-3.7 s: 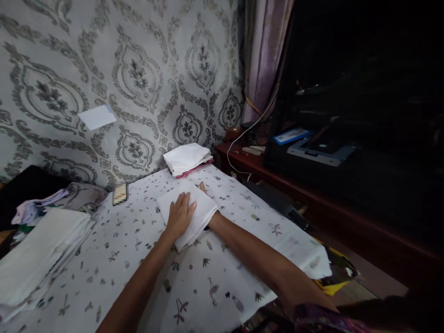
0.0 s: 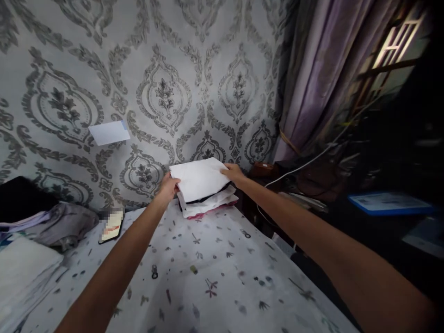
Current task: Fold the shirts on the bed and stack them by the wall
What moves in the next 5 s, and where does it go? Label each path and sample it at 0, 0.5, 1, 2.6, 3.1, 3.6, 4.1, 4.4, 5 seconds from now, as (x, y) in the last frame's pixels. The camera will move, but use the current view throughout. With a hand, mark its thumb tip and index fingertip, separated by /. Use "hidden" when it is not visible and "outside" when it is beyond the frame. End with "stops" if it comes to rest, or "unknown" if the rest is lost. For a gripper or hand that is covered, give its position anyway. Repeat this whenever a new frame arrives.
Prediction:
white shirt with black trim: (201, 179) (203, 187) stops
cream lace-trimmed top: (24, 276) (24, 276) (24, 276) outside outside outside outside (121, 308) outside
left hand: (181, 184)/(179, 173) (181, 183)/(179, 181) (171, 258)/(180, 253) outside outside outside outside (1, 288)/outside outside
right hand: (220, 174)/(217, 171) (216, 181)/(218, 176) (130, 272)/(128, 261) unknown

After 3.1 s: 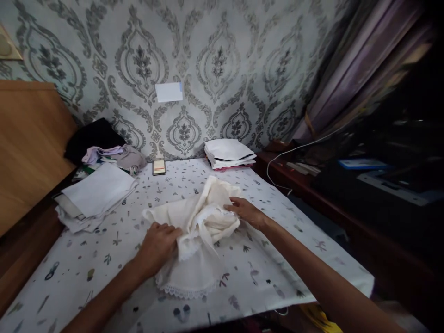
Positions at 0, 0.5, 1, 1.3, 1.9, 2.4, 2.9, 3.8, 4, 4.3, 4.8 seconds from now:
cream lace-trimmed top: (198, 233) (191, 229) (192, 224) (184, 202) (188, 208) (196, 232) (191, 234) (192, 233) (195, 230) stops
left hand: (174, 237)/(184, 235) (135, 189)/(132, 188) (136, 181)/(130, 178) (137, 172)/(131, 165) (174, 260)/(180, 262) (142, 304)/(146, 302) (140, 234)/(135, 227) (211, 203)/(212, 201) (235, 180)/(238, 178) (239, 181)/(242, 180) (241, 189)/(241, 182)
right hand: (221, 205)/(222, 204) (246, 212)/(244, 209) (233, 185)/(232, 183) (231, 169)/(234, 164) (234, 211)/(231, 211) (257, 262)/(250, 257) (259, 219)/(261, 216) (262, 217)/(252, 203) (253, 222)/(239, 212) (255, 222)/(242, 214) (278, 216)/(270, 203)

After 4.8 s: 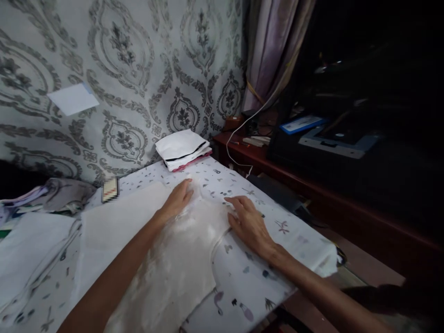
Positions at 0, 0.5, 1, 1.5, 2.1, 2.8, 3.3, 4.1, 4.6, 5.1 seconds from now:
cream lace-trimmed top: (156, 254) (159, 257) (161, 260) (162, 253) (143, 272) (155, 267) (153, 278) (140, 280) (134, 260) (136, 254)
left hand: (192, 192)/(193, 182) (130, 213)/(129, 204) (103, 219)/(103, 211) (96, 213)/(100, 209) (77, 265)/(90, 261) (111, 241)/(115, 226) (98, 250)/(93, 236) outside (68, 289)/(72, 288) (56, 303)/(58, 294)
right hand: (231, 213)/(221, 200) (172, 197)/(171, 190) (161, 190)/(160, 186) (158, 186)/(154, 184) (168, 205)/(164, 208) (178, 193)/(178, 186) (185, 194)/(184, 184) (217, 258)/(208, 240) (211, 223)/(208, 220) (207, 220)/(210, 212)

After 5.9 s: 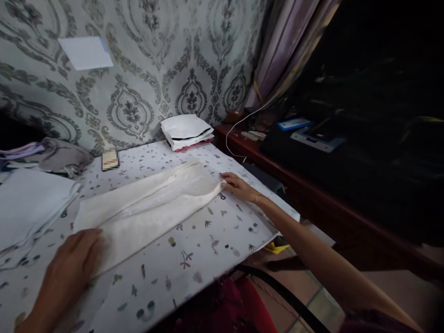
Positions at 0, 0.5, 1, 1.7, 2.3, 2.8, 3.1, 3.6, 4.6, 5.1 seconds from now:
cream lace-trimmed top: (153, 208) (151, 206) (157, 205) (157, 204) (155, 204) (151, 208) (153, 206) (161, 205) (156, 204) (138, 218)
left hand: (99, 243)/(101, 234) (109, 246)/(113, 232) (108, 245)/(115, 232) (106, 245)/(97, 226) (122, 246)/(104, 225) (116, 249)/(108, 228) (174, 200)/(164, 181) (182, 167)/(182, 169) (166, 154)/(167, 149) (136, 184)/(142, 182)
right hand: (221, 184)/(225, 190) (220, 185)/(223, 187) (220, 181)/(215, 174) (175, 221)/(164, 206) (177, 220)/(166, 207) (192, 207)/(185, 191) (212, 187)/(207, 175) (230, 176)/(226, 169) (201, 169)/(206, 164) (156, 217)/(152, 224)

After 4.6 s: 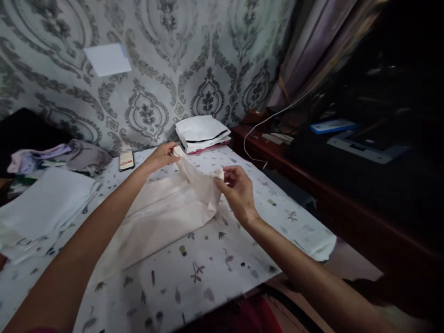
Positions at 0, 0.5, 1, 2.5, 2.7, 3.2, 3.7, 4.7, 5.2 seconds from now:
cream lace-trimmed top: (166, 211) (149, 223) (149, 222) (146, 221) (145, 221) (143, 220) (145, 219) (152, 215) (149, 218)
left hand: (179, 159)/(180, 154) (148, 187)/(154, 186) (153, 186)/(156, 178) (184, 193)/(177, 183) (185, 194)/(177, 183) (188, 196)/(178, 183) (189, 198)/(179, 184) (182, 171)/(181, 171) (179, 200)/(165, 183)
right hand: (215, 178)/(221, 172) (166, 224)/(162, 231) (163, 239)/(163, 242) (201, 218)/(194, 198) (203, 219)/(198, 203) (208, 233)/(199, 227) (221, 242)/(209, 235) (159, 244)/(158, 219) (198, 209)/(197, 199)

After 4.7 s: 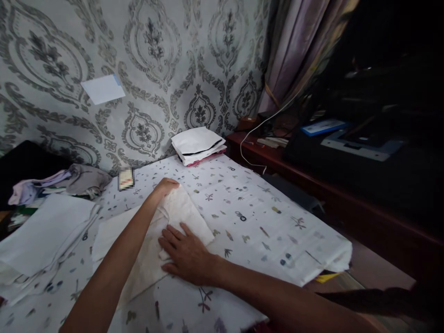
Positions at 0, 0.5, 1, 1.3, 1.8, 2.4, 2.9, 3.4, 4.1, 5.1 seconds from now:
cream lace-trimmed top: (153, 236) (150, 240) (149, 240) (131, 250) (110, 258) (120, 252) (122, 255) (124, 251) (127, 253) (117, 256)
left hand: (182, 185)/(180, 185) (180, 216)/(164, 199) (179, 220)/(162, 204) (139, 207)/(148, 202) (92, 234)/(101, 232) (91, 245)/(93, 231) (122, 233)/(121, 220) (137, 247)/(129, 230) (141, 247)/(130, 231) (139, 249)/(127, 232)
right hand: (162, 268)/(159, 240) (199, 226)/(198, 214) (191, 227)/(196, 229) (143, 238)/(151, 234) (104, 290)/(87, 287) (85, 307)/(83, 301) (89, 316)/(82, 311) (133, 199)/(130, 201) (129, 200)/(130, 203) (153, 298)/(156, 292)

